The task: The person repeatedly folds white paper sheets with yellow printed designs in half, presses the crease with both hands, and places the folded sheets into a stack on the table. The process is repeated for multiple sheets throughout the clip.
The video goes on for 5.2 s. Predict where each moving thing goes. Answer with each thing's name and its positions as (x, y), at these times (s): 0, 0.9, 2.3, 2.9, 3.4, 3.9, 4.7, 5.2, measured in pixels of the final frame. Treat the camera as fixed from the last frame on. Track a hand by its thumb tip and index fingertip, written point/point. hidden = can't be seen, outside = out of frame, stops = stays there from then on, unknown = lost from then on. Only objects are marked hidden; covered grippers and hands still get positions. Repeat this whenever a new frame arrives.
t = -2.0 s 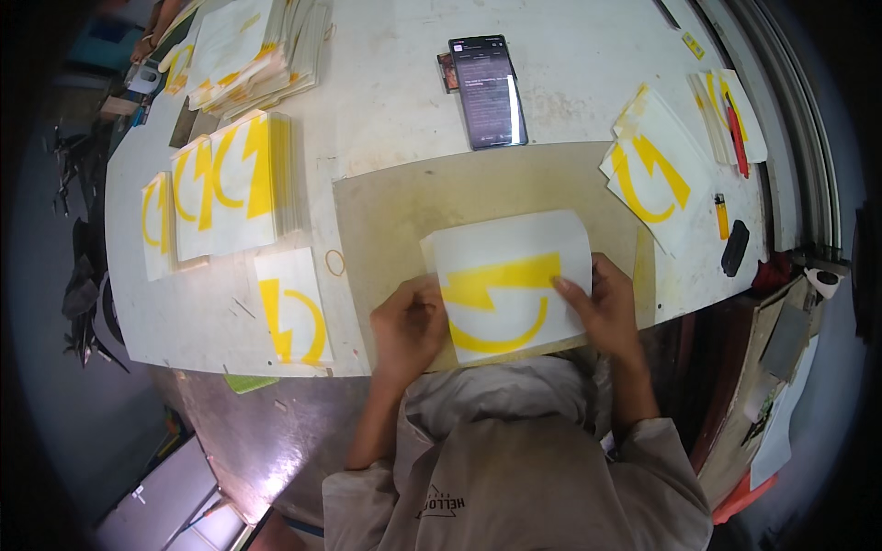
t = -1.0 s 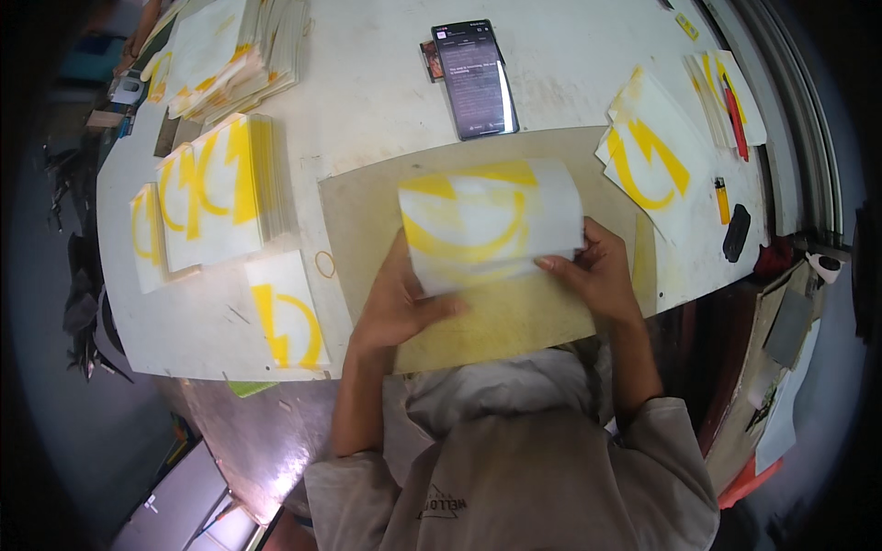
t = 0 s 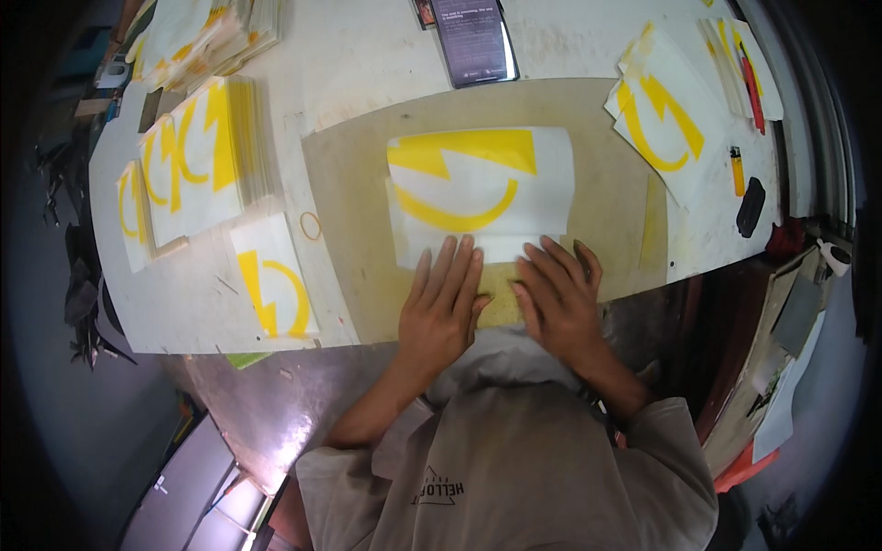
white paper sheet with yellow print: (480, 193) (483, 187) (483, 192) (484, 194) (480, 195) (487, 195) (480, 211) (487, 210)
right hand: (520, 290)/(519, 262) (487, 311)/(483, 282) (444, 220)/(430, 154) (439, 209)/(433, 143) (442, 204)/(433, 134) (540, 184)/(576, 125) (536, 247)/(510, 226) (517, 282)/(510, 245)

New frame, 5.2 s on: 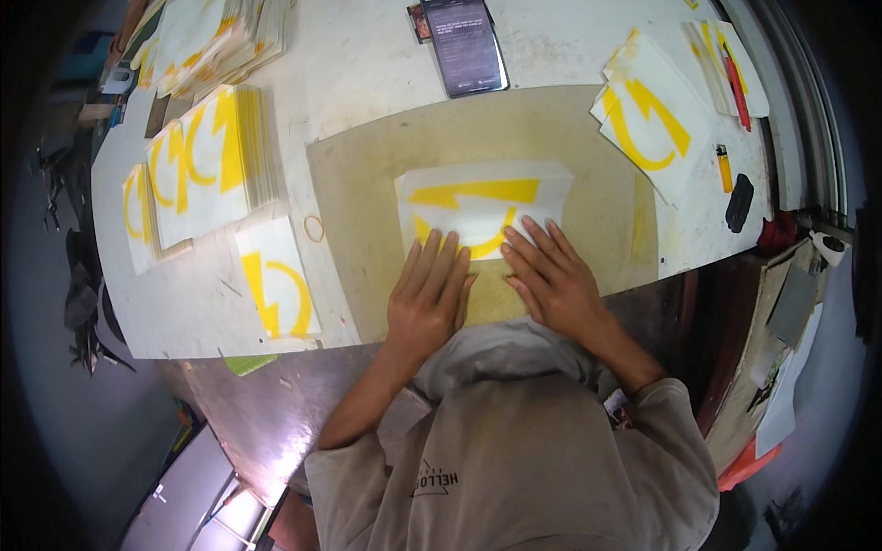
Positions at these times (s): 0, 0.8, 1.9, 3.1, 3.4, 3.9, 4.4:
white paper sheet with yellow print: (482, 214) (484, 214) (480, 212) (487, 221) (487, 220) (487, 225) (480, 248)
translucent yellow creasing strip: (642, 222) (642, 222) (642, 222) (531, 240) (572, 232) (508, 256) (514, 328)
left hand: (465, 278)/(464, 252) (457, 287)/(452, 256) (491, 251)/(456, 188) (501, 264)/(443, 208) (499, 274)/(445, 219) (469, 228)/(487, 189) (481, 276)/(472, 230)
right hand: (512, 283)/(505, 247) (494, 298)/(488, 258) (469, 233)/(465, 181) (554, 260)/(555, 242) (583, 254)/(594, 234) (524, 304)/(516, 286) (543, 342)/(532, 329)

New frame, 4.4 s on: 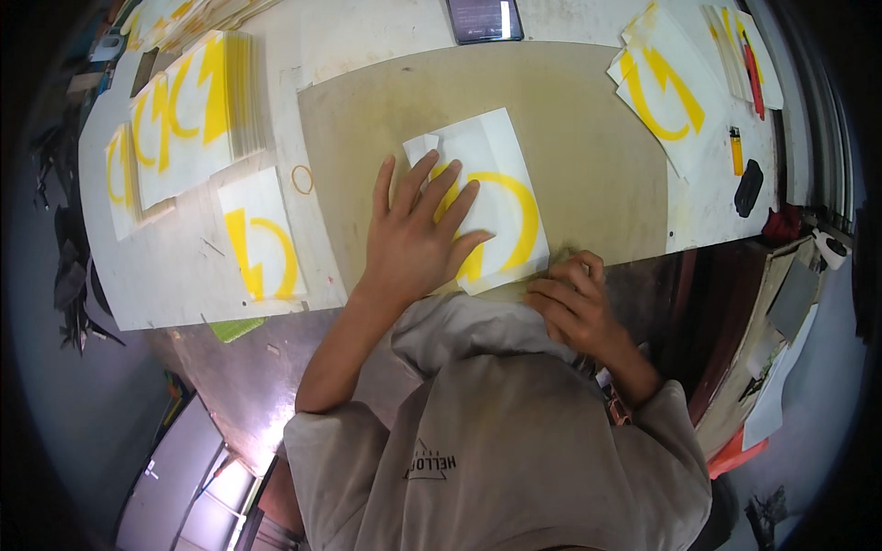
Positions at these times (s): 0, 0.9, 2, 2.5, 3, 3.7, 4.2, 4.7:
white paper sheet with yellow print: (482, 204) (456, 178) (241, 235) (266, 238) stops
translucent yellow creasing strip: (515, 292) (561, 237) (565, 189) (560, 173) hidden hidden hidden hidden
left hand: (482, 234)/(475, 185) (474, 251)/(463, 183) (267, 318)/(270, 302) (297, 305)/(292, 280) (458, 200)/(434, 175) (462, 200)/(431, 182) (487, 217)/(456, 189) (499, 220)/(458, 189)
right hand: (545, 310)/(534, 295) (580, 261)/(584, 245) (601, 205)/(605, 187) (598, 184)/(602, 165) (529, 140)/(524, 109) (530, 122)/(519, 100) (547, 165)/(545, 132) (556, 175)/(561, 139)

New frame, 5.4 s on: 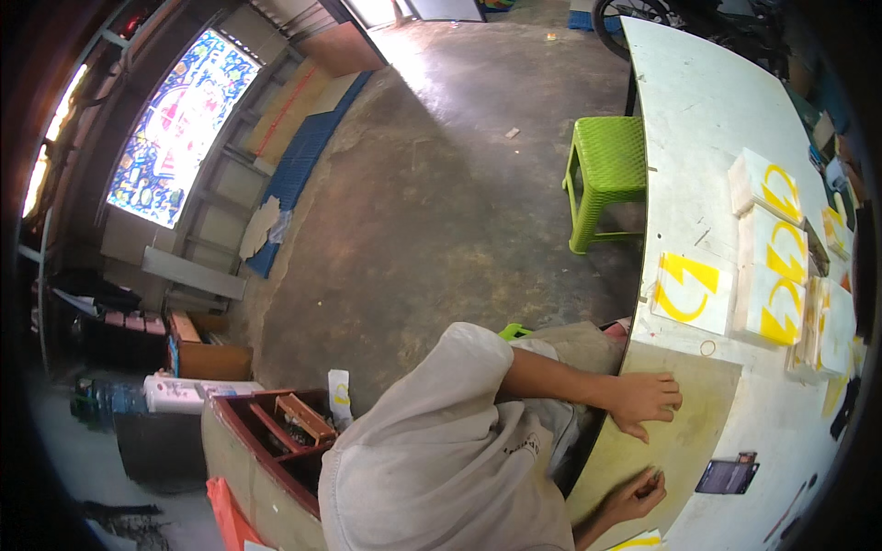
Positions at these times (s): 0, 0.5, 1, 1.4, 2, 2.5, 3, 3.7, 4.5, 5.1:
white paper sheet with yellow print: (638, 543) (638, 543) hidden hidden hidden outside (672, 447) (661, 446) (654, 467) (656, 474)
left hand: (639, 442)/(662, 417) (642, 441)/(666, 422) (628, 456)/(650, 436) (627, 462)/(651, 439) (626, 454)/(651, 433) (632, 435)/(657, 424) (661, 411)/(654, 407) (646, 399)/(651, 399) (660, 390)/(655, 397) (651, 409)/(660, 401)
right hand: (652, 473)/(662, 473) (648, 476)/(656, 478) (648, 479)/(648, 485) (646, 483)/(647, 490) (611, 543)/outside outside (579, 464)/(601, 476) (627, 472)/(636, 470) (608, 504)/(605, 509) (622, 498)/(622, 479)

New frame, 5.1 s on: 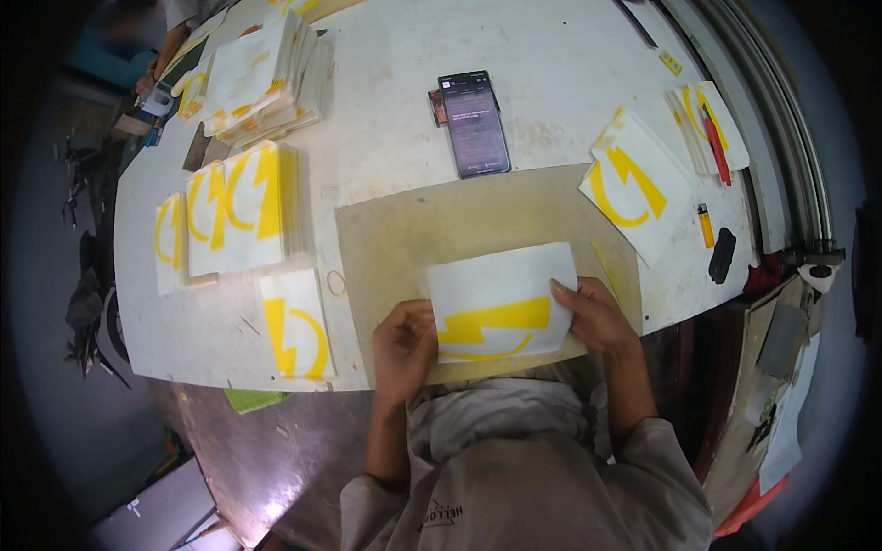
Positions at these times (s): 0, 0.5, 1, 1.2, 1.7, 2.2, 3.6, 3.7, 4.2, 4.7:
white paper sheet with yellow print: (502, 303) (493, 282) (491, 263) (491, 258) (488, 258) stops
left hand: (434, 320)/(425, 299) (441, 292)/(449, 255) (465, 300)/(446, 258) (461, 298)/(430, 260) (488, 318)/(494, 295) (488, 324)/(491, 301) (477, 365)/(450, 314) (474, 366)/(445, 314) (495, 359)/(466, 315) (493, 356)/(468, 314)
right hand: (557, 286)/(535, 291) (555, 300)/(534, 280) (539, 288)/(531, 262) (538, 294)/(538, 268) (535, 282)/(547, 254) (525, 319)/(524, 298) (485, 361)/(488, 318) (484, 361)/(487, 318) (488, 357)/(481, 323) (460, 336)/(452, 307)

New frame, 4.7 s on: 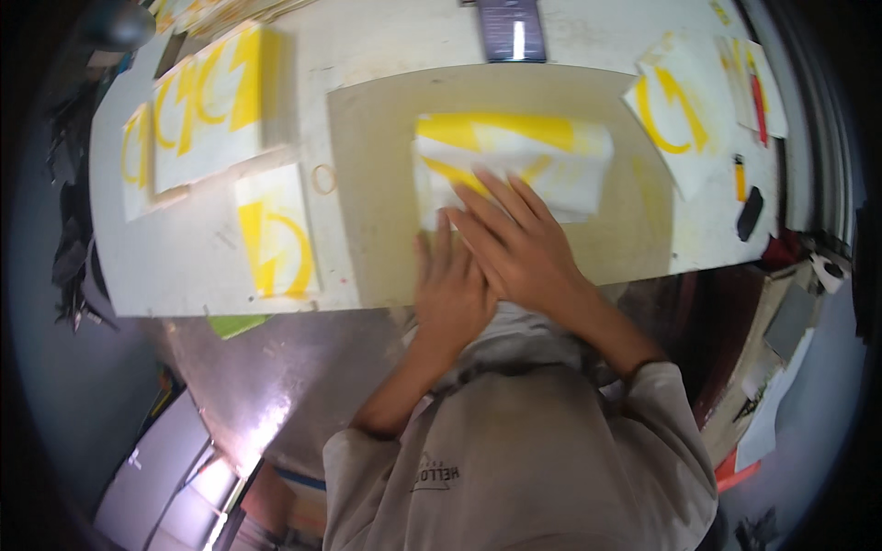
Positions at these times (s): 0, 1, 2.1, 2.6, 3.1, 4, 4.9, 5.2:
white paper sheet with yellow print: (510, 165) (502, 154) (497, 149) (495, 180) (496, 181) (497, 178) (498, 179) (502, 183)
translucent yellow creasing strip: (648, 193) (648, 193) (648, 193) (648, 193) (648, 193) (648, 193) (637, 185) (633, 182)
left hand: (505, 273)/(480, 221) (483, 228)/(443, 115) (472, 205)/(469, 145) (468, 248)/(480, 214) (479, 252)/(478, 221) (473, 235)/(458, 217) (482, 222)/(452, 141) (489, 229)/(451, 152)
right hand: (472, 247)/(465, 210) (468, 163)/(463, 102) (542, 197)/(530, 162) (542, 243)/(534, 212) (532, 249)/(533, 216) (568, 230)/(563, 216) (599, 191)/(632, 160) (633, 204)/(651, 202)

